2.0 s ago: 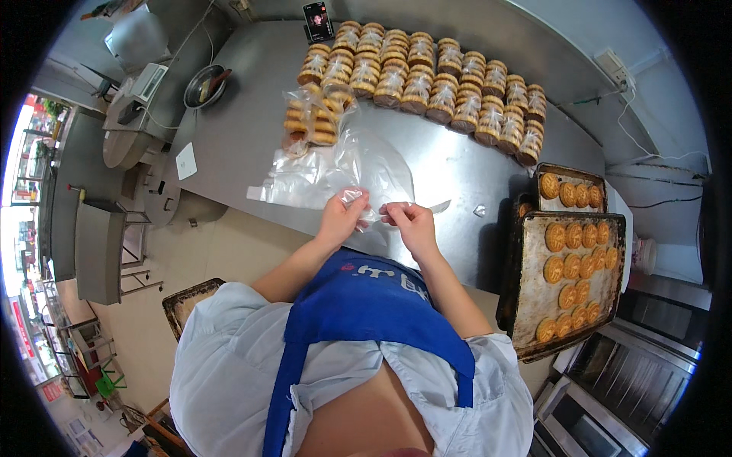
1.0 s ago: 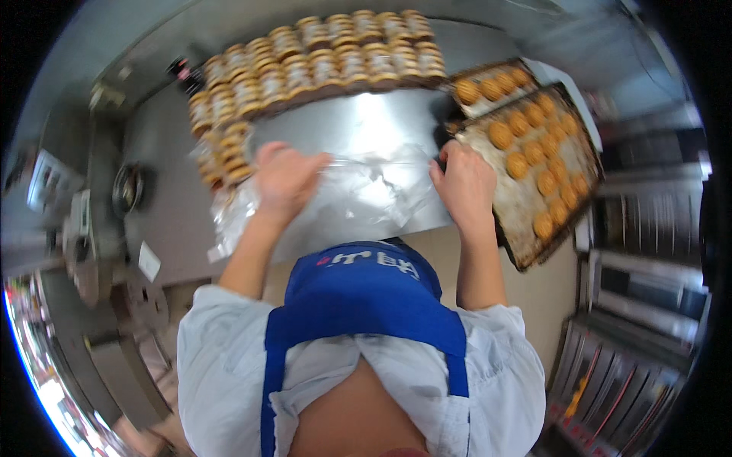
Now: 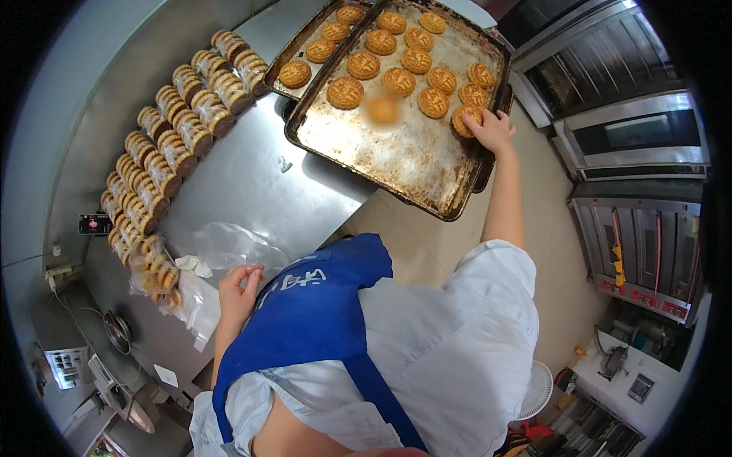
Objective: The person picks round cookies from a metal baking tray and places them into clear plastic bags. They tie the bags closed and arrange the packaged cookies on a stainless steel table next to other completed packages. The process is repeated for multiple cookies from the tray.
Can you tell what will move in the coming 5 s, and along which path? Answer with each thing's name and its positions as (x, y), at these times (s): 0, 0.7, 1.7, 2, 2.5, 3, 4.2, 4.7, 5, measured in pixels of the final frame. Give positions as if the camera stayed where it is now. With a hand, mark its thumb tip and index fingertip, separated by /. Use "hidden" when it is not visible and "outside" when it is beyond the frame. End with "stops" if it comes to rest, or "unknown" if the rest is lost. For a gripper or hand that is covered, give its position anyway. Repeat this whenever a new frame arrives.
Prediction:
clear plastic bag: (238, 248) (255, 217) (246, 234) (226, 269) (230, 287) (251, 267) (255, 285) (230, 304) (232, 306)
stack of round cookies: (467, 121) (472, 96) (453, 124) (270, 277) (243, 282) (254, 269) (249, 290) (225, 288) (214, 287)
stack of round cookies: hidden hidden hidden hidden hidden (468, 76) (442, 80) (278, 259) (237, 262)
left hand: (257, 271)/(258, 270) (270, 236)/(271, 235) (231, 249)/(240, 244) (232, 286)/(242, 285) (210, 317)/(221, 315) (215, 294)/(224, 301) (248, 300)/(257, 298) (240, 302)/(250, 302) (232, 318)/(241, 318)
right hand: (462, 120)/(481, 113) (467, 96)/(481, 84) (447, 136)/(470, 92) (270, 278)/(259, 254) (234, 292)/(254, 270) (455, 66)/(473, 58) (441, 72)/(452, 70) (274, 248)/(267, 247) (253, 305)/(257, 295)

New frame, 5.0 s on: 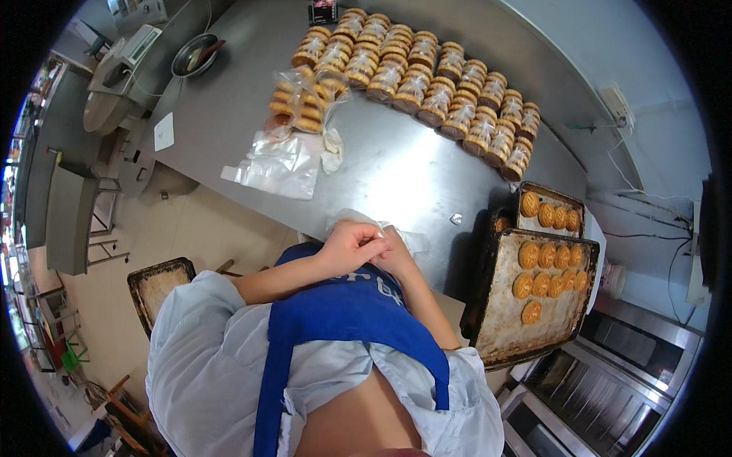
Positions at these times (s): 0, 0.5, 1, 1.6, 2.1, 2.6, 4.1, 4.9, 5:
clear plastic bag: (387, 236) (375, 175) (345, 109) (350, 107) stops
clear plastic bag: hidden hidden hidden hidden (271, 168) (276, 184) (382, 220) (447, 199) (413, 180)
stack of round cookies: (383, 207) (368, 183) (338, 116) (342, 116) (342, 116) (342, 116) (342, 116) hidden hidden
stack of round cookies: (414, 223) (385, 162) (351, 95) (356, 93) (356, 93) (356, 93) (356, 93) hidden hidden
left hand: (382, 244)/(383, 252) (342, 200)/(354, 195) (336, 134)/(340, 114) (291, 147)/(310, 146) (252, 199)/(265, 197) (253, 142)/(266, 140) (360, 218)/(349, 212) (381, 216)/(385, 214) (374, 224)/(375, 222)
right hand: (365, 245)/(369, 242) (395, 139)/(397, 140) (360, 74)/(363, 73) (304, 188)/(300, 157) (281, 175)/(286, 171) (287, 222)/(295, 226) (373, 213)/(382, 225) (489, 263)/(504, 252) (523, 272)/(539, 268)

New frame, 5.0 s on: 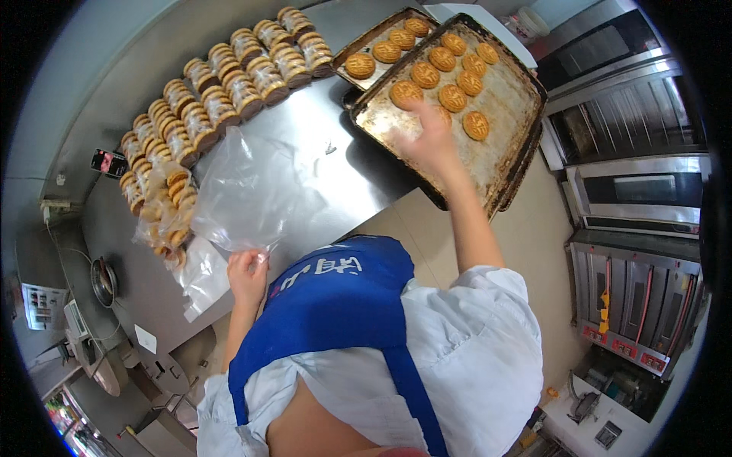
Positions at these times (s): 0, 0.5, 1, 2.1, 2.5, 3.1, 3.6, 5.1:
clear plastic bag: (244, 197) (287, 213) (281, 215) (290, 228) (287, 227) (297, 231) (301, 240) (266, 261)
stack of round cookies: (476, 126) (448, 111) (429, 124) (398, 110) (337, 230) (295, 237) (301, 241) hidden
stack of round cookies: hidden hidden hidden (440, 108) (440, 108) (440, 108) (453, 96) (289, 231)
left hand: (260, 255)/(260, 252) (270, 237)/(274, 238) (270, 241)/(267, 245) (262, 235)/(271, 233) (272, 241)/(281, 241) (263, 260)/(274, 253) (284, 259)/(289, 252) (282, 255)/(290, 246)
right hand: (407, 132)/(416, 109) (439, 116)/(464, 98) (424, 134)/(447, 105) (391, 124)/(408, 83) (341, 236)/(318, 195) (295, 253)/(295, 218) (443, 97)/(469, 85) (293, 236)/(293, 232)

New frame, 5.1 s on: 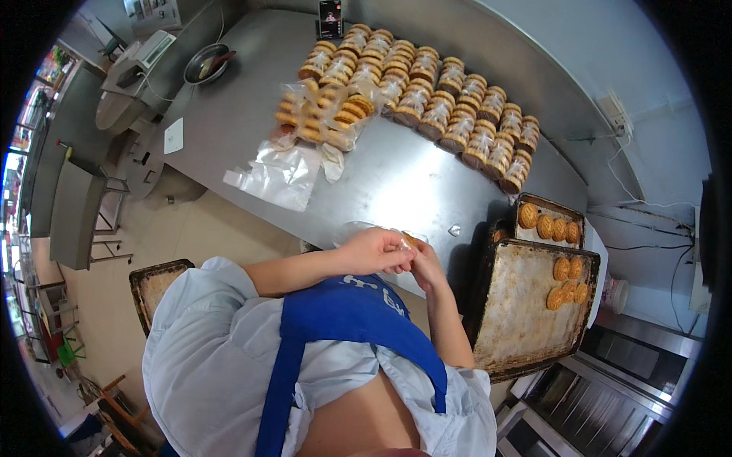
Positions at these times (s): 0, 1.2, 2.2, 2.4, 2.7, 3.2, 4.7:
clear plastic bag: (372, 236) (383, 138) (381, 132) (378, 135) stops
clear plastic bag: hidden hidden hidden hidden (273, 171) (268, 169) (330, 182)
stack of round cookies: (412, 242) (386, 123) stops
left hand: (407, 254)/(412, 254) (356, 159)/(366, 143) (364, 150)/(364, 139) (350, 164)/(355, 160) (273, 189)/(281, 189) (255, 169)/(272, 173) (326, 217)/(318, 202)
right hand: (403, 246)/(398, 241) (385, 105)/(384, 96) (368, 201)/(384, 189) (355, 203)/(363, 192) (287, 187)/(292, 184) (268, 172)/(271, 173) (331, 207)/(331, 213)

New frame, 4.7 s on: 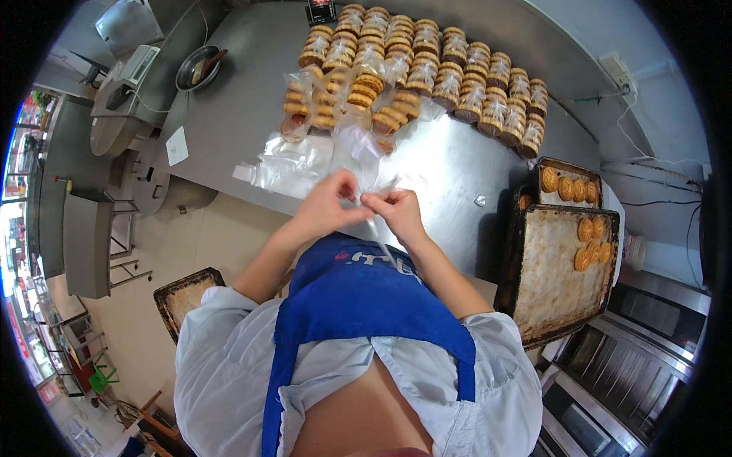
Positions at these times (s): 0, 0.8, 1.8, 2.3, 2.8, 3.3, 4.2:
clear plastic bag: (361, 171) (493, 182) (491, 230) (499, 232) (499, 227) (496, 226) (455, 222)
stack of round cookies: (581, 260) (581, 260) (601, 251) (596, 245) (611, 247) (604, 242) (430, 216)
left hand: (362, 208)/(352, 194) (426, 159)/(432, 159) (473, 256)/(468, 249) (486, 252)/(482, 249) (486, 247)/(485, 245) (485, 236)/(484, 235) (428, 244)/(431, 243)
right hand: (366, 197)/(367, 204) (545, 206)/(550, 212) (591, 247)/(609, 257) (596, 241)/(605, 246) (617, 240)/(611, 245) (600, 239)/(615, 243) (421, 217)/(447, 204)

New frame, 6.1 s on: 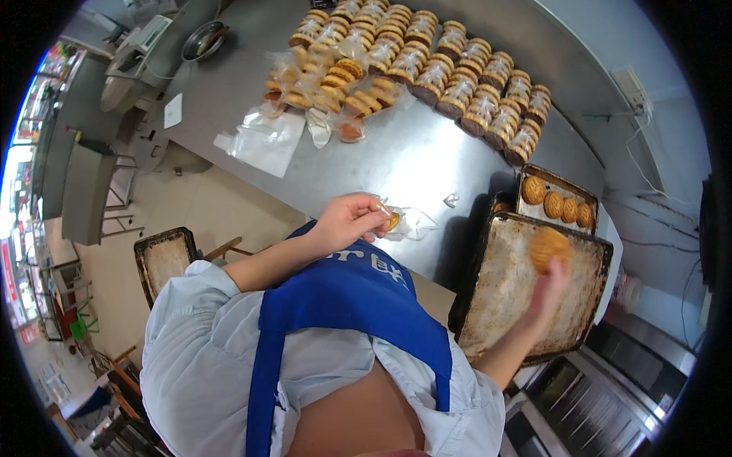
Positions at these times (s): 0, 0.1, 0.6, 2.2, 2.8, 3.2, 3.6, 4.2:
clear plastic bag: (400, 222) (399, 220) (370, 215) (393, 115) (393, 115) (393, 115) hidden hidden
stack of round cookies: (391, 221) (389, 219) (365, 217) (384, 124) (384, 124) (384, 124) hidden hidden
stack of round cookies: (549, 250) (490, 241) (376, 213) (407, 100) (407, 100) (407, 100) hidden hidden
metal baking tray: (535, 291) (535, 291) (535, 291) (535, 286) (534, 296) (535, 258) (273, 200) (183, 320)
left hand: (387, 216)/(390, 220) (386, 215)/(391, 219) (314, 195)/(324, 197) (460, 190)/(466, 183) (532, 249)/(526, 229) (484, 218)/(481, 192) (183, 277)/(176, 260) (161, 358)/(159, 354)
right hand: (535, 258)/(535, 245) (488, 247)/(485, 232) (369, 221)/(386, 217) (512, 338)/(519, 345) (515, 360)/(508, 363) (539, 335)/(547, 342) (344, 277)/(374, 262) (210, 352)/(209, 342)

